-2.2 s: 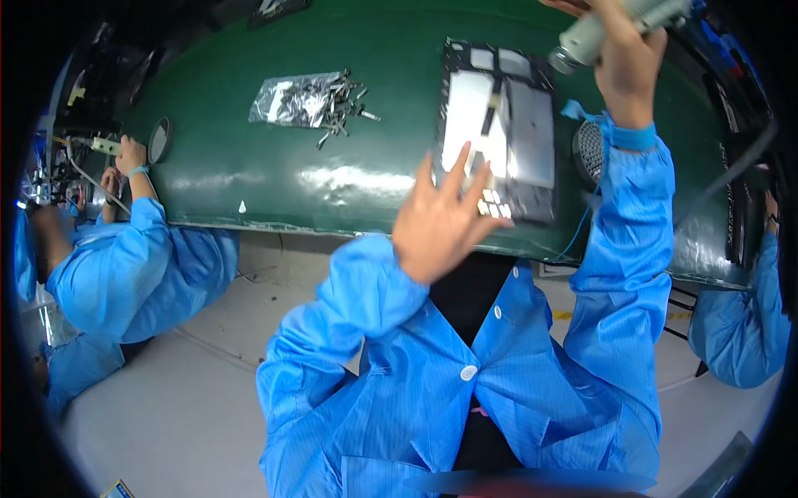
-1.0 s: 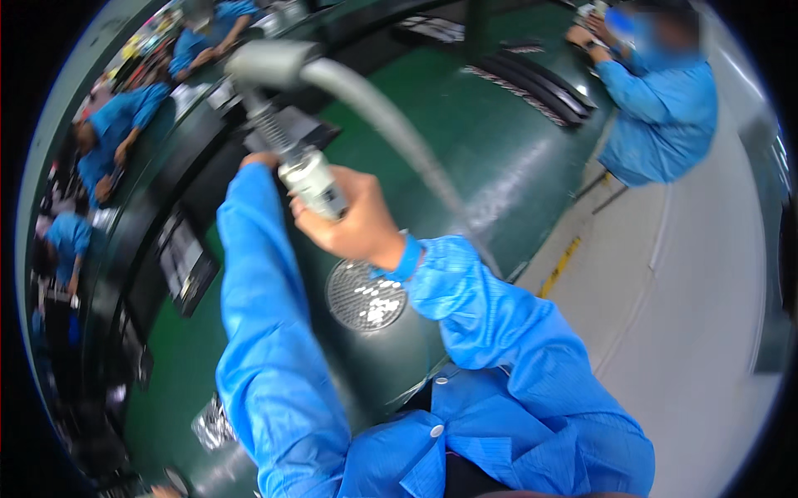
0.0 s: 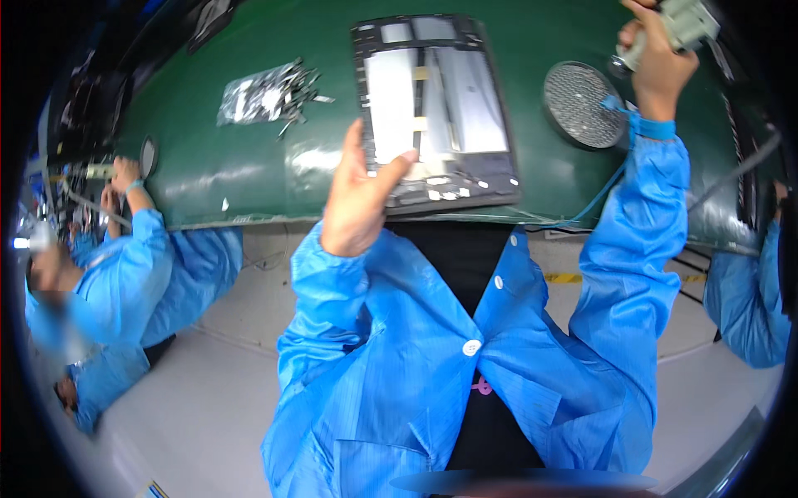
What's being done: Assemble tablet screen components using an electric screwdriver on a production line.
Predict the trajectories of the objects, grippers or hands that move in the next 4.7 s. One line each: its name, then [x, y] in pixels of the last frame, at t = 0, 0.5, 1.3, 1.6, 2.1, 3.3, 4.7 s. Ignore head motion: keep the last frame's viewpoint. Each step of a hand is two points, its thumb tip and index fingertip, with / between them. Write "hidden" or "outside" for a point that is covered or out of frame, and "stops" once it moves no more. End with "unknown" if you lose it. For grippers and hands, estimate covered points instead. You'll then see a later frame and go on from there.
white electric screwdriver: [671, 30] [674, 36] [663, 31] [662, 28] [639, 41] [571, 64] [535, 30]
black tablet screen assembly: [434, 112] [449, 130] [483, 156] stops
small black flex strip: hidden hidden hidden [367, 26] [400, 10] outside [415, 48]
left hand: [414, 154]/[381, 115] [440, 197]/[398, 134] [303, 47]/[298, 47] [340, 25]/[348, 27] [377, 3]/[382, 11] [378, 13]/[374, 2] [393, 52]/[398, 47]
right hand: [638, 7]/[635, 2] [638, 10]/outside [622, 9]/outside [624, 8]/outside [611, 4]/outside outside outside

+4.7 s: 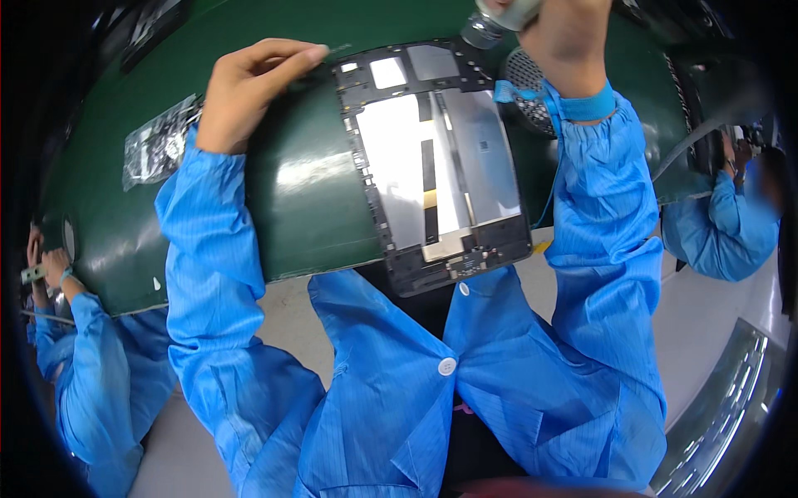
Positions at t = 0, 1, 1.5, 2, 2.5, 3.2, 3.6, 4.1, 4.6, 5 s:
white electric screwdriver: [505, 12] [338, 28] [333, 36] [336, 35] [337, 34] [332, 44] [342, 20] outside [631, 19] [687, 47]
black tablet screen assembly: [436, 164] [436, 164] [436, 164] [436, 164] [436, 164] [436, 164] [436, 164] [425, 116] [413, 67] outside
small black flex strip: [337, 49] [347, 59] [348, 59] [350, 58] [350, 58] [348, 60] hidden hidden hidden hidden
left hand: [312, 58]/[315, 50] [329, 64]/[325, 56] [324, 62]/[325, 53] [324, 61]/[326, 54] [324, 61]/[326, 54] [323, 61]/[322, 54] [329, 87]/[308, 62] [468, 196]/[424, 152] [437, 179]/[418, 131] outside

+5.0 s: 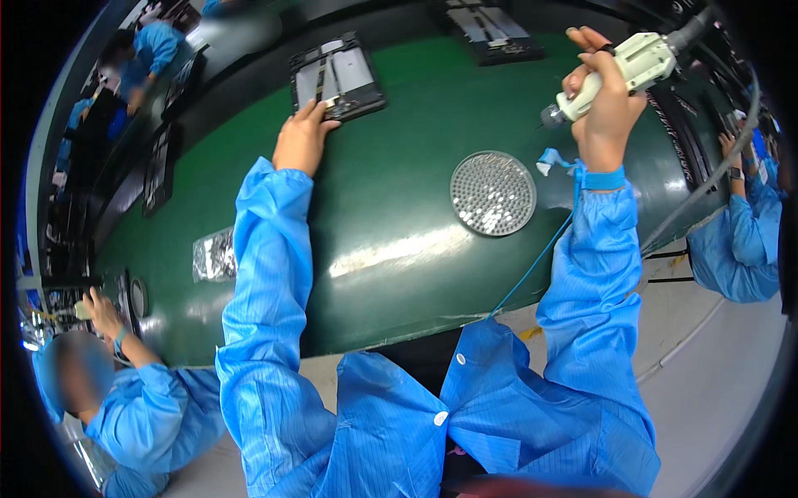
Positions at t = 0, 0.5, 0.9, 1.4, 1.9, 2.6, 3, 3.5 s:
white electric screwdriver: [617, 75] [562, 67] [500, 49] [562, 62] [557, 63] [543, 74] [543, 70] [481, 150]
black tablet screen assembly: [334, 78] [350, 41] stops
black tablet screen assembly: [489, 27] [489, 27] [455, 32] [420, 32] [376, 267] [403, 281] stops
small black flex strip: hidden hidden hidden hidden hidden [260, 268] [247, 253] [328, 165]
left hand: [335, 121]/[325, 103] [410, 30]/[377, 40] [430, 32]/[412, 31] [352, 11]/[339, 9] [355, 258]/[327, 234] [263, 271]/[249, 273] [247, 261]/[240, 254] [315, 180]/[322, 161]
right hand: [588, 52]/[581, 33] [521, 61]/[517, 48] [499, 65]/[515, 53] [520, 46]/[521, 47] [523, 47]/[514, 34] [514, 55]/[501, 38] [510, 55]/[494, 44] [458, 103]/[442, 112]

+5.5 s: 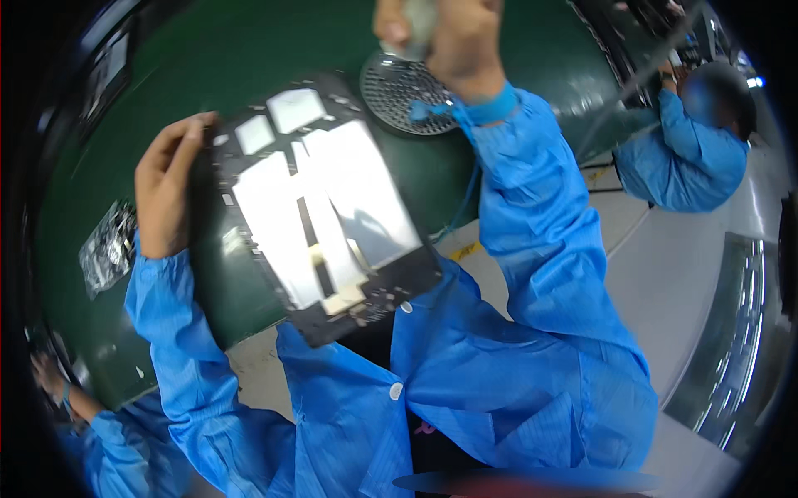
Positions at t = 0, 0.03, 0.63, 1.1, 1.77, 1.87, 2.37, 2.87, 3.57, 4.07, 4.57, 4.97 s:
white electric screwdriver: [414, 22] [422, 18] [201, 105] [196, 117] [199, 130] [201, 130] [198, 132] [203, 130] [199, 135] [209, 117] [221, 95] [197, 100]
small black flex strip: hidden hidden [235, 133] [238, 138] [245, 132] [245, 131] [245, 130] [248, 129] [239, 137] [249, 123] [210, 111] [223, 131]
left hand: [197, 132]/[207, 124] [204, 134]/[215, 126] [223, 141]/[233, 125] [226, 145]/[232, 132] [221, 145]/[231, 130] [223, 145]/[232, 130] [224, 144]/[232, 130] [226, 141]/[233, 127] [226, 139]/[233, 135] [228, 142]/[234, 123] [198, 128]/[204, 114] [195, 136]/[223, 132]
right hand: outside outside [136, 56]/[137, 73] [132, 71]/[134, 86] [127, 74]/[134, 92] [128, 72]/[135, 90] [125, 75]/[133, 94] [131, 68]/[137, 87] [129, 70]/[136, 88] [144, 49]/[150, 71] [154, 13]/[156, 34] unknown

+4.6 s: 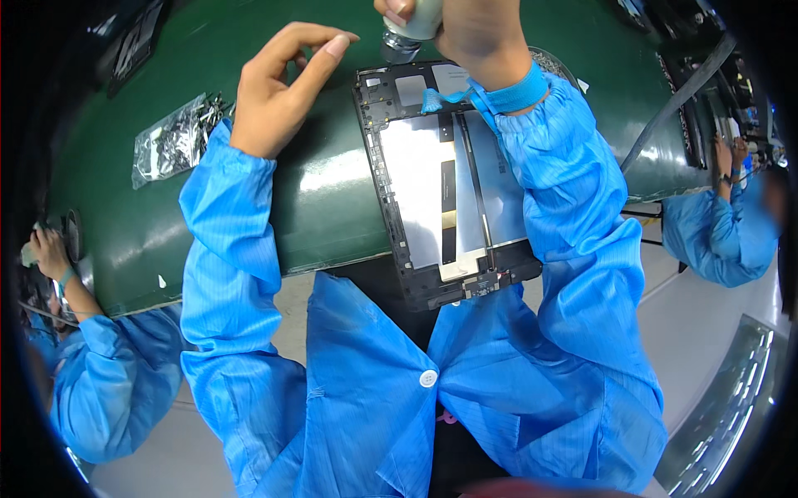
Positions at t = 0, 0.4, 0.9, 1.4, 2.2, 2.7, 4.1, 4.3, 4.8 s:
white electric screwdriver: [414, 20] [442, 6] [458, 9] [461, 7] [375, 24] [364, 45] [362, 29] outside outside
black tablet screen assembly: [446, 184] [446, 184] [446, 184] [446, 184] [446, 184] [446, 184] [446, 184] [446, 184] [447, 143]
small black flex strip: [354, 39] [368, 60] [369, 68] [368, 68] [359, 69] [365, 74] hidden hidden hidden
left hand: [338, 49]/[344, 40] [344, 51]/[361, 62] [348, 55]/[375, 85] [349, 55]/[380, 82] [348, 61]/[348, 59] [344, 72]/[349, 72] [356, 72]/[358, 68] [354, 67]/[341, 67] [466, 257]/[435, 189]

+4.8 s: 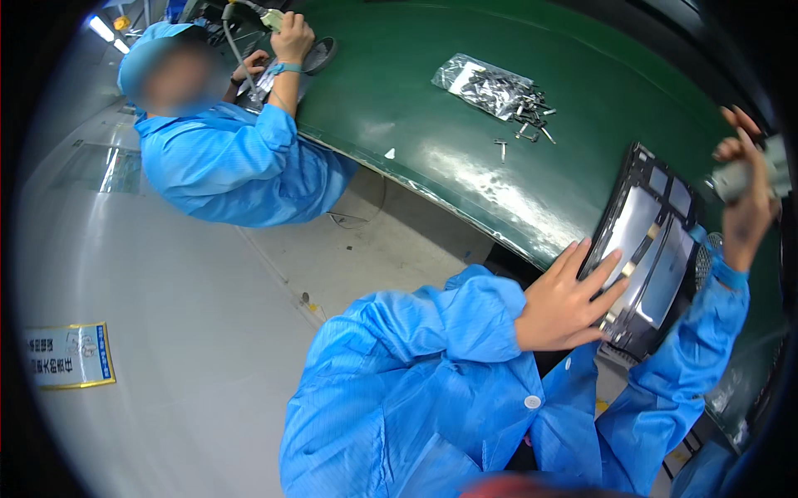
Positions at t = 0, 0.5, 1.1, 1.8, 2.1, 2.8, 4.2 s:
white electric screwdriver: [754, 172] hidden hidden [764, 283] [764, 265] [782, 252] [728, 259]
black tablet screen assembly: [642, 255] [661, 71] [643, 50] [643, 50] hidden hidden hidden
black tablet screen assembly: hidden [773, 173] [773, 173] [730, 158] [701, 151] [625, 259] [625, 259]
small black flex strip: [503, 148] [503, 148] [503, 148] [503, 148] [501, 150] [498, 153] [645, 109]
left hand: [594, 334]/[619, 275] [649, 104]/[636, 75] [756, 149]/[713, 97] unknown

